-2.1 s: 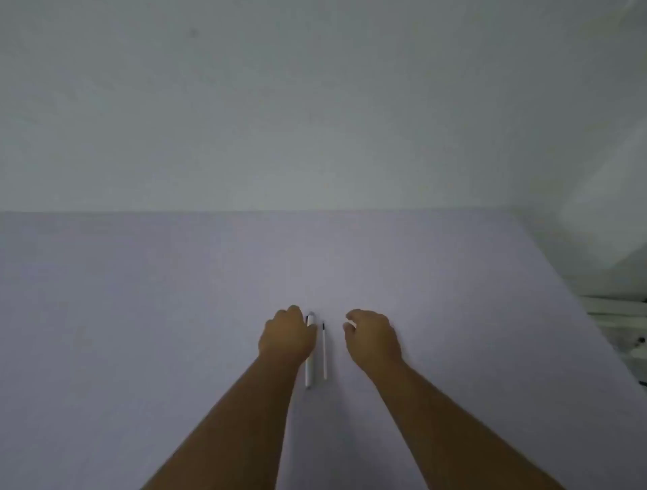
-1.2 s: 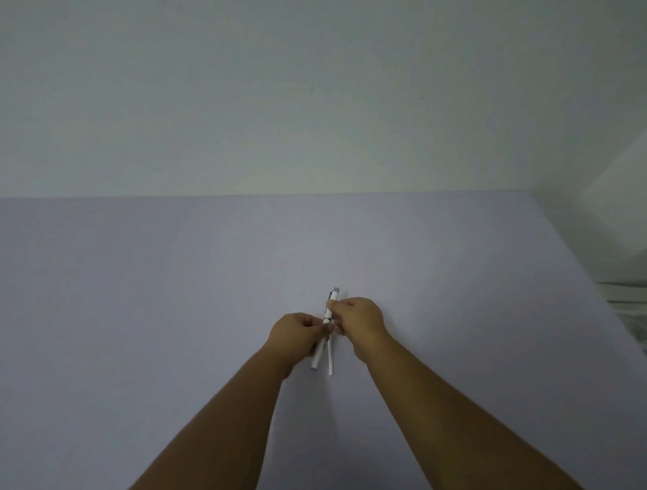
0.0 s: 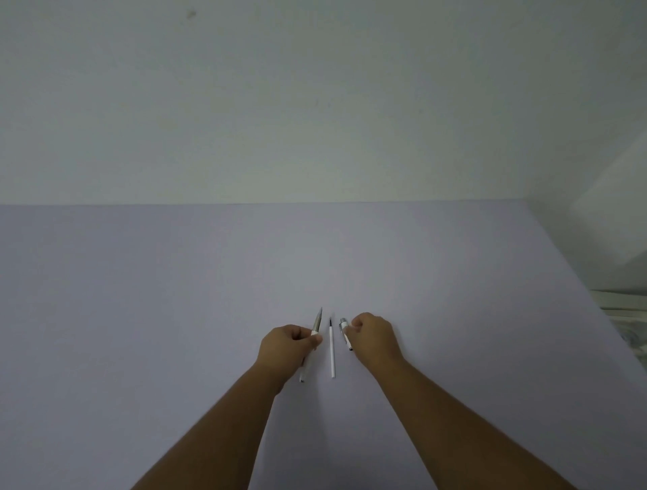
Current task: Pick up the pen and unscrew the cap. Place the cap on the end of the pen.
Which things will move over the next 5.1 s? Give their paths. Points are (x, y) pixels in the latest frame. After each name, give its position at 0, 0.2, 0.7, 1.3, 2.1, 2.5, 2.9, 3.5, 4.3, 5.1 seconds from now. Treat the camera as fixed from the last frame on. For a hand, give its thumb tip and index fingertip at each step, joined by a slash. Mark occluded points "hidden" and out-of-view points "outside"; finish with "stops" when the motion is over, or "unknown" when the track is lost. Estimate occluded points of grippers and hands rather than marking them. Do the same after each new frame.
white pen barrel: (307, 359) (308, 364) (313, 375) (324, 381) (321, 377) (321, 378) (321, 383) (322, 380) (319, 383) (314, 375)
silver pen tip section: (317, 319) (322, 327) (333, 336) (348, 332) (346, 330) (346, 331) (346, 334) (348, 330) (374, 284) (360, 341)
clear ink refill with dark tip: hidden hidden hidden hidden hidden hidden hidden hidden (352, 337) (335, 324)
left hand: (319, 333)/(317, 339) (322, 335)/(320, 340) (329, 344)/(329, 354) (339, 347)/(338, 357) (336, 346)/(335, 354) (336, 346)/(334, 353) (337, 348)/(336, 357) (337, 347)/(336, 355) (334, 347)/(338, 340) (327, 344)/(331, 337)
right hand: (347, 319)/(353, 327) (323, 313)/(333, 330) (325, 321)/(331, 336) (334, 329)/(340, 335) (337, 331)/(334, 328) (334, 327)/(335, 326) (336, 323)/(338, 328) (339, 329)/(338, 319) (370, 283)/(376, 271) (363, 344)/(362, 342)

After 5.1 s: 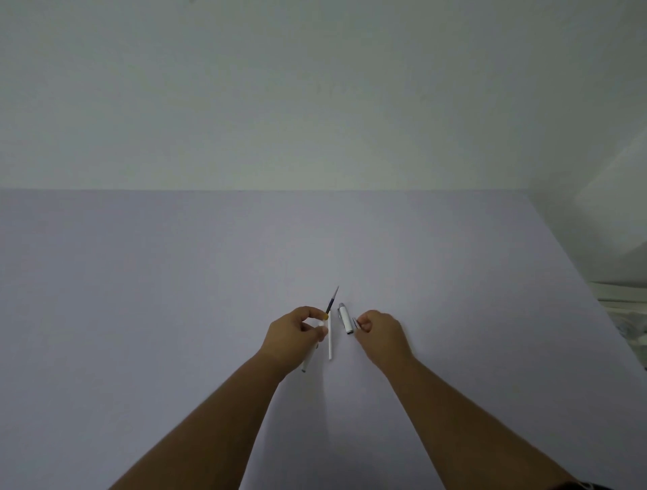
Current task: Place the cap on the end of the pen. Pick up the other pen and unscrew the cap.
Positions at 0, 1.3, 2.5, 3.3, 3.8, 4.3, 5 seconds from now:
white pen barrel: (311, 354) (317, 351) (291, 355) (320, 340) (333, 339) (328, 343) (314, 342)
white ink refill: (330, 336) (330, 336) (326, 328) (341, 309) (351, 315) (342, 313) (327, 307)
clear ink refill with dark tip: (332, 302) (377, 342) (363, 355) stops
left hand: (325, 326)/(329, 319) (328, 336)/(323, 316) (302, 344)/(299, 335) (327, 344)/(324, 337) (341, 342)/(340, 335) (338, 336)/(339, 324) (325, 330)/(327, 311)
right hand: (360, 328)/(360, 327) (372, 327)/(373, 337) (335, 337)/(335, 334) (338, 319)/(335, 323) (355, 298)/(353, 306) (363, 312)/(360, 317) (357, 335)/(361, 334)

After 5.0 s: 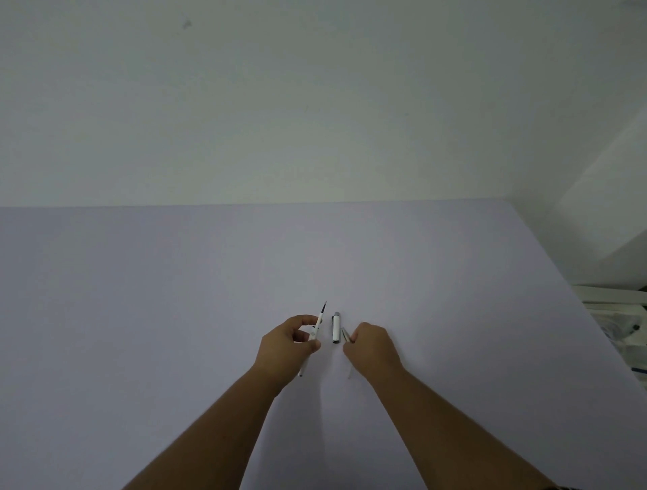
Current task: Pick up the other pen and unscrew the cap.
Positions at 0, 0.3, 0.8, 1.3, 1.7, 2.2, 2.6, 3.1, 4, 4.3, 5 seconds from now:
white pen barrel: (308, 351) (308, 352) (314, 349) (322, 348) (327, 338) stops
silver pen tip section: (347, 336) (354, 323) (343, 298) (345, 307) (341, 314) (345, 317) (344, 318) (341, 321) (345, 321) stops
white ink refill: (320, 316) (320, 322) (327, 327) (332, 333) hidden hidden hidden hidden hidden hidden hidden
left hand: (319, 338)/(320, 320) (317, 340)/(321, 323) (324, 343)/(326, 326) (331, 343)/(335, 326) (334, 339)/(327, 334) (336, 339)/(331, 335) (333, 341)/(330, 335) (332, 342)/(329, 336) (336, 346)/(331, 338) stops
right hand: (350, 343)/(354, 342) (353, 325)/(352, 327) (337, 304)/(338, 299) (337, 312)/(337, 306) (327, 319)/(336, 323) (333, 306)/(334, 318) (334, 315)/(334, 319) (332, 312)/(339, 322) (333, 311)/(341, 326) (332, 311)/(340, 326) (335, 313)/(336, 322)

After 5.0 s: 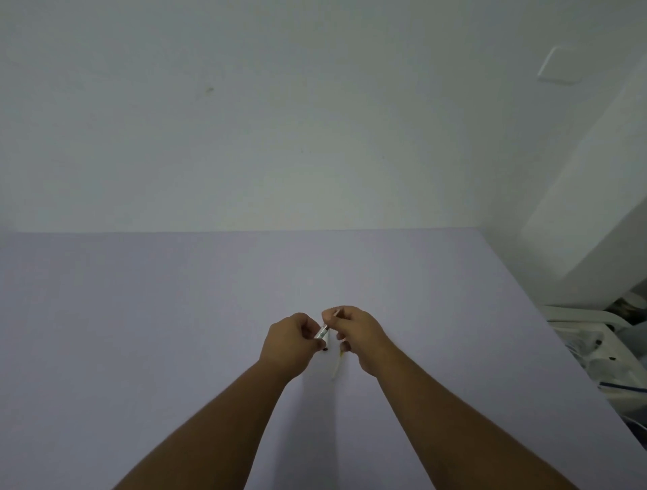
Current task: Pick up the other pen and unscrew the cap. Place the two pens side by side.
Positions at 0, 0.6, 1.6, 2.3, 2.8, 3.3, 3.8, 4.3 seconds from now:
white pen barrel: (319, 335) (320, 336) (296, 355) (296, 357) (307, 360) (311, 358) (312, 359) (307, 354)
white pen cap: (326, 341) (326, 341) (326, 337) (319, 294) (320, 311) (322, 313) (323, 314) (310, 313)
silver pen tip section: (332, 319) (332, 320) (298, 320) (306, 323) (314, 331) hidden hidden hidden
left hand: (324, 342)/(320, 335) (324, 343)/(320, 336) (303, 343)/(306, 337) (305, 345)/(307, 339) (316, 345)/(317, 346) (319, 344)/(322, 343) (319, 343)/(322, 343) (315, 341)/(314, 339)
right hand: (323, 313)/(324, 321) (320, 314)/(323, 323) (326, 326)/(333, 328) (318, 295)/(314, 297) (317, 311)/(315, 312) (318, 312)/(317, 315) (318, 312)/(316, 315) (352, 316)/(347, 323)

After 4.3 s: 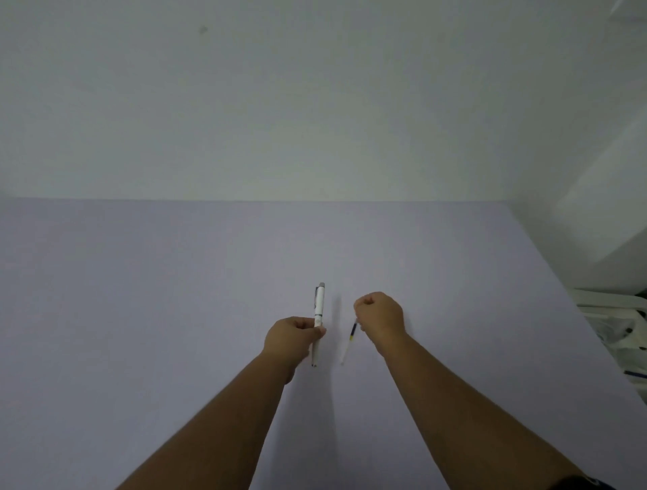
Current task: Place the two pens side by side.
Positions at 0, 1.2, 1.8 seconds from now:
white pen barrel: (315, 343) (321, 355) (320, 356)
white pen cap: (319, 299) (319, 318) (319, 319)
clear ink refill with dark tip: (351, 337) (338, 346) (337, 347)
left hand: (324, 328)/(323, 326) (322, 339)/(317, 340) (322, 342)/(315, 342)
right hand: (365, 302)/(359, 308) (338, 333)/(339, 333) (336, 333)/(338, 333)

